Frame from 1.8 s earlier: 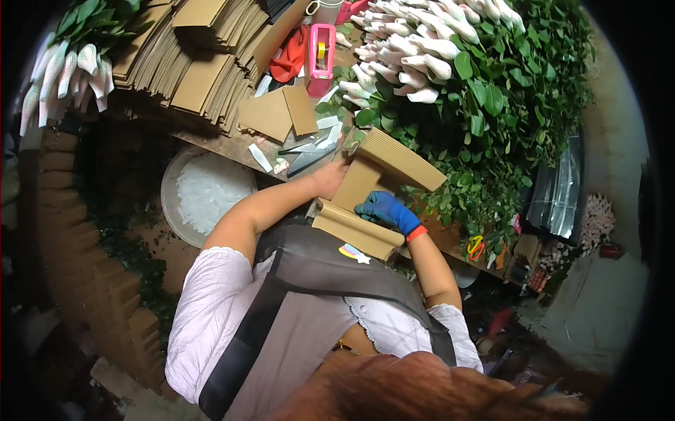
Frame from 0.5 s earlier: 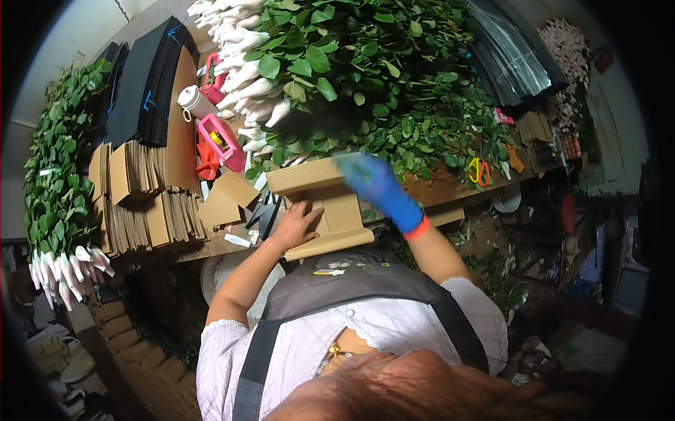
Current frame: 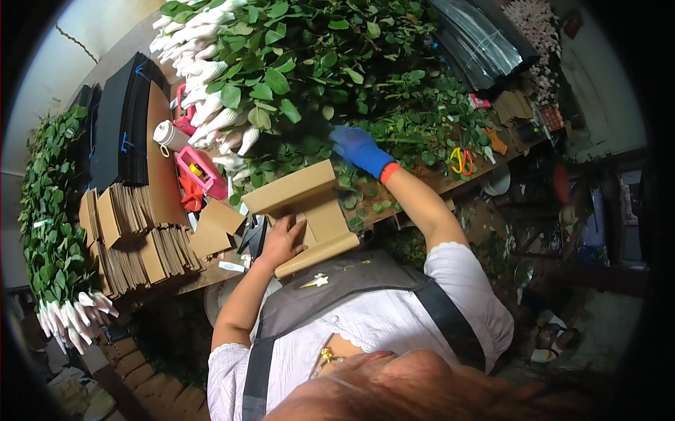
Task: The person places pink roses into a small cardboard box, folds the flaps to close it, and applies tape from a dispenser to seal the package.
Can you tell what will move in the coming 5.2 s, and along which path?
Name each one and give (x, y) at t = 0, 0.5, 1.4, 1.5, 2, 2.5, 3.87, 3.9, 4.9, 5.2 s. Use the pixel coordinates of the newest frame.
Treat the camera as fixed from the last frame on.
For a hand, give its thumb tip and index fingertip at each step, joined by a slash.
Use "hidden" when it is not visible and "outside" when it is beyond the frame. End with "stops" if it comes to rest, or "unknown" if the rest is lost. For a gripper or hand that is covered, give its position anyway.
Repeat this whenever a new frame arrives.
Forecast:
pink rose with leafy stem: hidden hidden (287, 146) (276, 189) (346, 210) stops
bunch of net-sleeved roses: hidden hidden hidden hidden hidden (311, 36) (280, 15) (277, 9) (319, 155) (316, 155)
left hand: (304, 247)/(304, 221) (307, 251)/(286, 213) (307, 249)/(307, 238) (305, 251)/(304, 238) (305, 246)/(301, 230) (304, 243)/(300, 229) (305, 250)/(301, 234) (305, 251)/(301, 235) (303, 244)/(300, 230) (299, 237)/(299, 229)
right hand: (336, 146)/(332, 140) (391, 197)/(380, 192) (330, 114)/(324, 104) (334, 164)/(309, 158) (360, 175)/(361, 170) (410, 160)/(414, 161) (301, 5)/outside outside (355, 157)/(342, 139) (355, 117)/(350, 112)

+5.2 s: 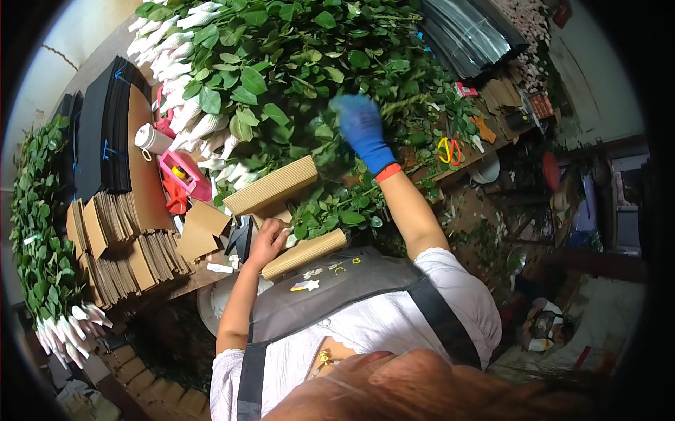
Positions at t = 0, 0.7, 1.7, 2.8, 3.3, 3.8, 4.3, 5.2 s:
pink rose with leafy stem: hidden hidden (334, 205) (329, 209) (329, 209) (329, 209) (329, 209) (320, 212)
pink rose with leafy stem: hidden hidden hidden (314, 167) (306, 213) (300, 208) (304, 196) (298, 201)
white foam net sleeves: hidden hidden hidden hidden (287, 235) (284, 220) (245, 224) (246, 228)
left hand: (287, 234)/(287, 226) (290, 233)/(285, 227) (292, 230)/(276, 209) (284, 225)/(274, 210) (285, 224)/(273, 215) (291, 220)/(280, 209) (245, 221)/(247, 228) (249, 226)/(250, 231)
right hand: (340, 111)/(334, 106) (334, 127)/(331, 113) (368, 190)/(363, 182) (354, 162)/(351, 155) (347, 189)/(329, 179) (305, 207)/(306, 191) (307, 203)/(309, 189) (305, 214)/(307, 194)

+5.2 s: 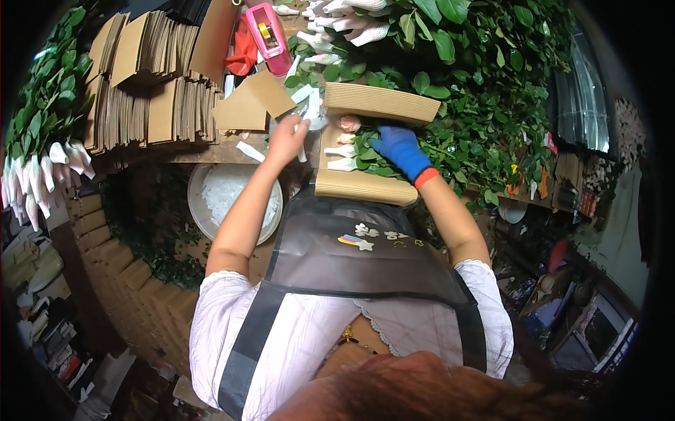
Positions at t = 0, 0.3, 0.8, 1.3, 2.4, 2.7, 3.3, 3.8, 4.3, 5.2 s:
white foam net sleeves: (303, 124) (334, 152) (333, 161) (277, 155) hidden hidden hidden hidden hidden hidden
left hand: (308, 124)/(303, 130) (341, 153)/(331, 151) (338, 169)/(331, 156) (282, 158)/(280, 158) (349, 155)/(341, 129) (348, 155)/(340, 130) (350, 143)/(336, 116) (349, 139)/(338, 121) (348, 139)/(338, 125) (250, 152)/(241, 145)
right hand: (368, 145)/(378, 127) (368, 154)/(376, 124) (366, 168)/(370, 160) (367, 163)/(370, 163) (360, 149)/(366, 142) (355, 144)/(363, 139) (360, 136)/(364, 126) (356, 129)/(363, 127) (350, 131)/(352, 126) (373, 163)/(366, 122)

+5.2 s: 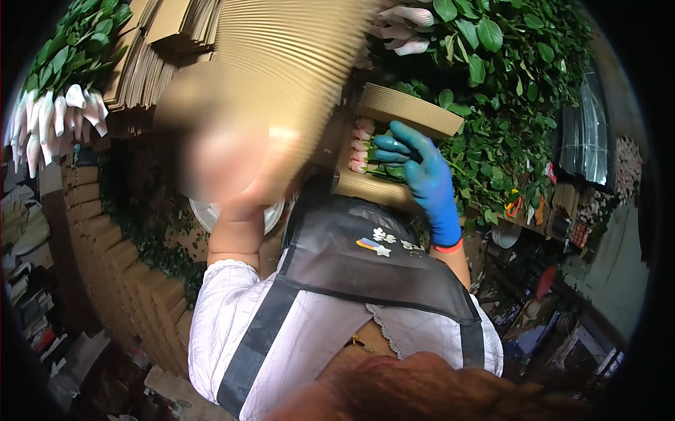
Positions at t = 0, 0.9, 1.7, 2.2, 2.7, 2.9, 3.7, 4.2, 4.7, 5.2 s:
long corrugated cardboard sheet: (287, 74) (422, 90) (401, 97) (397, 91) (396, 111) stops
small cardboard piece: (293, 86) (293, 86) (293, 86) (298, 57) (368, 153) (365, 152) (377, 153) stops
left hand: (300, 129)/(296, 117) (362, 150)/(348, 147) (375, 165)/(380, 135) (379, 165)/(388, 139) (363, 159)/(373, 140) (339, 141)/(346, 125) (357, 153)/(353, 148) stops
right hand: (402, 163)/(394, 125) (380, 175)/(375, 167) (341, 113)/(339, 86) (310, 68)/(310, 55) (379, 153)/(384, 163) (378, 154)/(385, 166) (446, 141)/(449, 134) (520, 32)/(524, 20) (526, 13)/(525, 3) outside

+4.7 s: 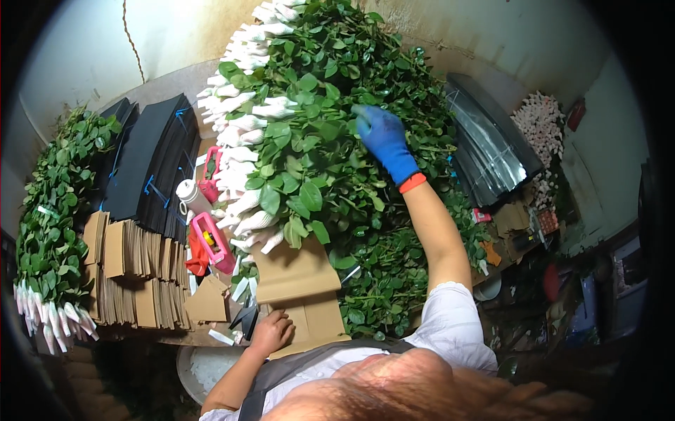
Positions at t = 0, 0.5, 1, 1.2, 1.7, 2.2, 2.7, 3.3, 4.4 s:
bunch of net-sleeved roses: (332, 114) (324, 101) (340, 211) (343, 247) (335, 260) (335, 260) (335, 260) (335, 260) hidden
bunch of net-sleeved roses: hidden hidden hidden hidden hidden (335, 140) (341, 140) (353, 120) (331, 231)
right hand: (359, 121)/(354, 110) (357, 97)/(345, 84) (370, 199)/(350, 184) (368, 243)/(359, 225) (357, 242)/(365, 221) (368, 221)/(369, 212) (381, 159)/(388, 146) (421, 134)/(422, 118) (370, 237)/(364, 219)

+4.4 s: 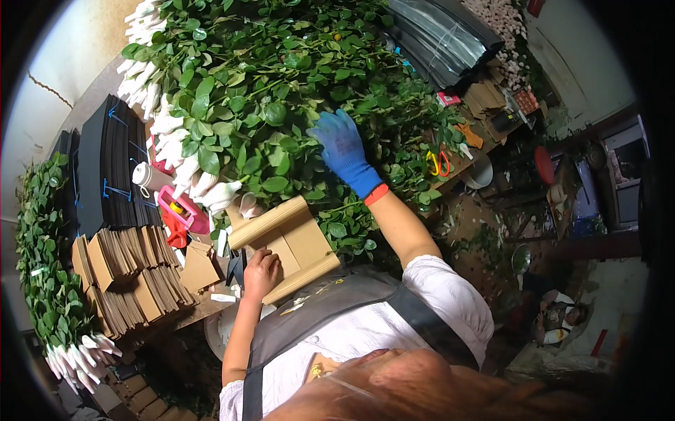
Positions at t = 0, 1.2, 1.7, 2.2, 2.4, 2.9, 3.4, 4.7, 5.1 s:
pink rose with leafy stem: hidden hidden (289, 177) (229, 99) (230, 117) (322, 238) stops
bunch of net-sleeved roses: hidden hidden hidden hidden hidden (239, 123) (239, 123) (204, 103) (263, 159)
left hand: (277, 262)/(275, 257) (286, 273)/(278, 265) (288, 280)/(283, 267) (289, 277)/(286, 268) (290, 278)/(285, 267) (287, 274)/(271, 243) (289, 274)/(269, 240) (285, 263)/(283, 259) (287, 263)/(284, 259)
right hand: (325, 145)/(310, 128) (342, 213)/(336, 202) (309, 166)/(302, 158) (266, 70)/(261, 59) (274, 102)/(255, 91) (349, 230)/(345, 225) (351, 224)/(353, 219) (235, 88)/(227, 78) (326, 151)/(301, 137)

